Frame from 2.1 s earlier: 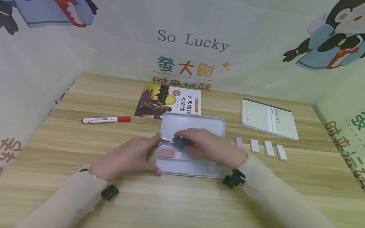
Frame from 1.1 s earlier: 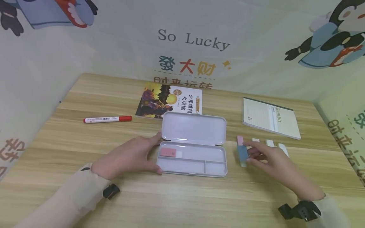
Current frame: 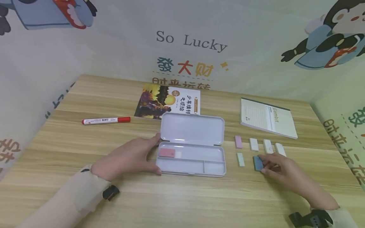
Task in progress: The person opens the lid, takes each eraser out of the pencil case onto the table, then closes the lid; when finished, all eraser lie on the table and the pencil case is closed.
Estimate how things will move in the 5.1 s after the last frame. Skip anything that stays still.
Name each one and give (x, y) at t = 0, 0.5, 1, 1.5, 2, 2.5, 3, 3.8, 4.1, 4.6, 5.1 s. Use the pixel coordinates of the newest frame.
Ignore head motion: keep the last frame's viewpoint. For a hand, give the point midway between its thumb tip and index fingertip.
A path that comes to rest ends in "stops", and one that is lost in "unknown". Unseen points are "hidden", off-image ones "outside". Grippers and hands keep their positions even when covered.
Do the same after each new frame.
salmon pink eraser: (167, 153) (167, 153) (167, 153) (167, 153) (167, 153) (169, 152) (175, 149) (221, 150) (245, 152) (271, 163) (272, 167)
right hand: (250, 160) (251, 157) (210, 146) (173, 147) (164, 148) (163, 148) (170, 147) (215, 147) (236, 150) (260, 161) (262, 164)

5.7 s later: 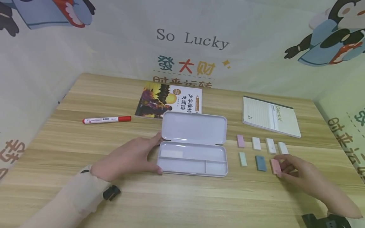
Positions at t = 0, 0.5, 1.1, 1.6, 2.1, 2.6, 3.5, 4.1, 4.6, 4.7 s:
long white eraser: (172, 154) (172, 154) (172, 154) (172, 154) (172, 154) (168, 153) (199, 142) (245, 154) (283, 164) (288, 167)
right hand: (265, 163) (239, 146) (183, 148) (169, 149) (167, 149) (165, 150) (193, 140) (237, 147) (273, 157) (279, 159)

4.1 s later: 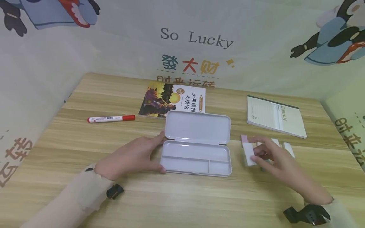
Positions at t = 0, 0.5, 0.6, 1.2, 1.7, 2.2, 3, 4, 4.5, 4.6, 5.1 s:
long white eraser: (249, 154) (288, 165) (294, 168) (300, 173) (297, 174) stops
white hinged pencil case: (197, 143) (197, 143) (197, 143) (197, 143) (197, 143) (197, 143) (197, 143) (197, 144) (196, 155) (197, 156) (196, 158)
right hand: (241, 147) (278, 157) (284, 160) (288, 166) (285, 167) (287, 159) (226, 124) (222, 121) (215, 144) (212, 150) (210, 156)

